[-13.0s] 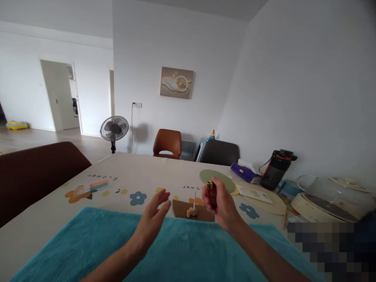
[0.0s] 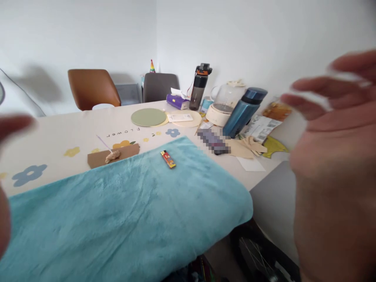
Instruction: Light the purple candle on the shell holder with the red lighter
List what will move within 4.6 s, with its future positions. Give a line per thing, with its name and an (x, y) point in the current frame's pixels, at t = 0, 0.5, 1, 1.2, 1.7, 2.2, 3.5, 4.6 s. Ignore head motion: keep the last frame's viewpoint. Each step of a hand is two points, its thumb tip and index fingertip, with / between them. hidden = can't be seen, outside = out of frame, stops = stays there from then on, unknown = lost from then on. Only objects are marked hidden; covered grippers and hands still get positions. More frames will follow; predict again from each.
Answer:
red lighter: (169, 159) (169, 159) (167, 156) (170, 157) (138, 149) (114, 134) (116, 132) (114, 139)

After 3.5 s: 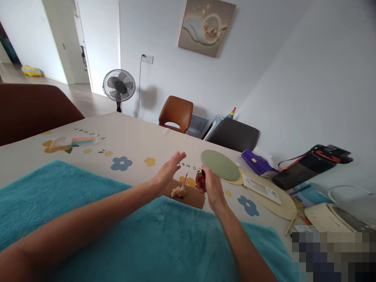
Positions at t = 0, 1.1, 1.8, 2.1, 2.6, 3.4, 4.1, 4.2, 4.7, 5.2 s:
red lighter: (201, 179) (193, 182) (200, 178) (202, 168) (194, 178) (194, 177) (194, 177) (194, 177) (204, 175) (214, 181)
left hand: (178, 153)/(188, 153) (182, 152)/(192, 152) (163, 136)/(180, 144) (169, 138)/(179, 136) (181, 151)/(190, 149) (180, 149)/(189, 150) (179, 148)/(188, 149) (179, 148)/(188, 149) (177, 147)/(187, 147) (183, 152)/(193, 151)
right hand: (202, 165)/(197, 181) (195, 172)/(193, 184) (203, 163)/(197, 179) (203, 153)/(197, 168) (194, 165)/(196, 182) (195, 166)/(197, 182) (196, 168)/(197, 182) (196, 168)/(197, 182) (205, 162)/(202, 177) (207, 170)/(209, 182)

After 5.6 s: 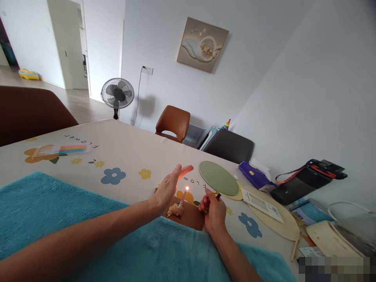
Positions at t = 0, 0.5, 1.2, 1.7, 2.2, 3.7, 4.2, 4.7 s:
left hand: (180, 165)/(194, 167) (178, 166)/(191, 166) (175, 166)/(187, 163) (175, 166)/(186, 164) (175, 166)/(187, 163) (173, 165)/(186, 164) stops
right hand: (206, 187)/(210, 198) (208, 187)/(210, 199) (205, 188)/(209, 201) (205, 188)/(208, 201) (204, 188)/(208, 201) (205, 188)/(207, 201) (205, 188)/(207, 201) (218, 187)/(206, 199)

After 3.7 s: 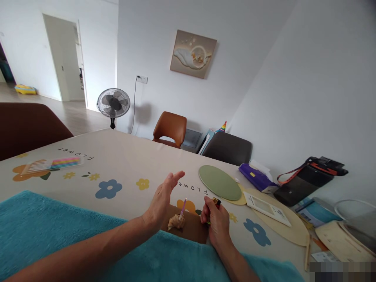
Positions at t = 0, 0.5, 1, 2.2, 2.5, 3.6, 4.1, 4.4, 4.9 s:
red lighter: (214, 207) (214, 207) (212, 209) (229, 259) (217, 242) (192, 207) stops
left hand: (170, 174)/(183, 172) (169, 174)/(182, 171) (169, 172)/(183, 171) (161, 168)/(172, 169) (162, 169)/(173, 170) (172, 178)/(184, 179) stops
right hand: (205, 196)/(209, 209) (205, 196)/(209, 209) (219, 194)/(207, 208) (233, 201)/(247, 236) unknown

